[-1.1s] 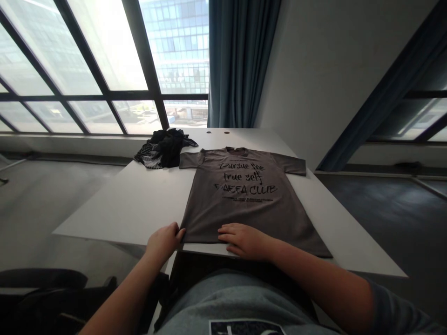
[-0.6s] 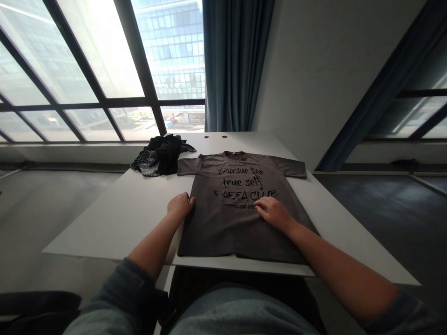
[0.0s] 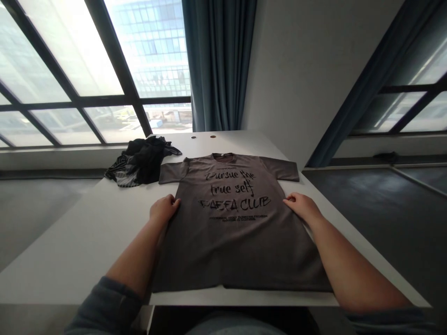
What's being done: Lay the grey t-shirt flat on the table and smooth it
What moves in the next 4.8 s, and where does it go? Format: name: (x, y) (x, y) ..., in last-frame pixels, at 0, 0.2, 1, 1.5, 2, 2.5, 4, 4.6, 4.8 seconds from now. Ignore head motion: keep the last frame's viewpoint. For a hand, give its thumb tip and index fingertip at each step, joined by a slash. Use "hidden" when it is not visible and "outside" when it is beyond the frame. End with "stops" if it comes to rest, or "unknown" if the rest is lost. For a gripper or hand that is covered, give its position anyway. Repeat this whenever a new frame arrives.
grey t-shirt with black lettering: (234, 203) (233, 203) (230, 202) (225, 202) (224, 202) (225, 203) (229, 205) (231, 204) (230, 201)
left hand: (179, 200)/(174, 204) (178, 200)/(174, 204) (177, 197)/(175, 202) (175, 197)/(174, 200) (176, 199)/(176, 204) (177, 203)/(176, 201) (158, 259)/(155, 262) (187, 244)/(190, 224) (174, 202)/(178, 199)
right hand: (284, 200)/(287, 201) (285, 200)/(287, 201) (185, 182)/(179, 185) (183, 182)/(180, 184) (183, 180)/(182, 182) (183, 182)/(180, 182) (175, 200)/(177, 198) (179, 190)/(179, 182) (184, 180)/(184, 172)

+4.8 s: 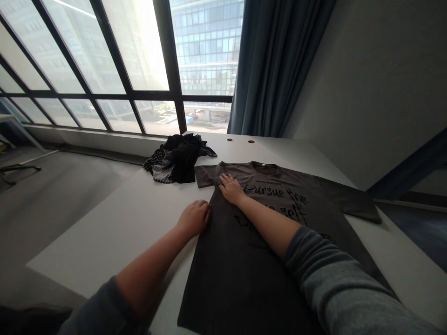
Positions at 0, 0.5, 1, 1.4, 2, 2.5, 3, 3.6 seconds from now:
left hand: (209, 212)/(213, 208) (198, 185)/(200, 187) (202, 179)/(201, 180) (212, 173)/(209, 168) (211, 173)/(207, 168) (204, 171)/(196, 167) (216, 172)/(211, 167) (212, 171)/(204, 166)
right hand: (220, 186)/(219, 177) (221, 171)/(221, 167) stops

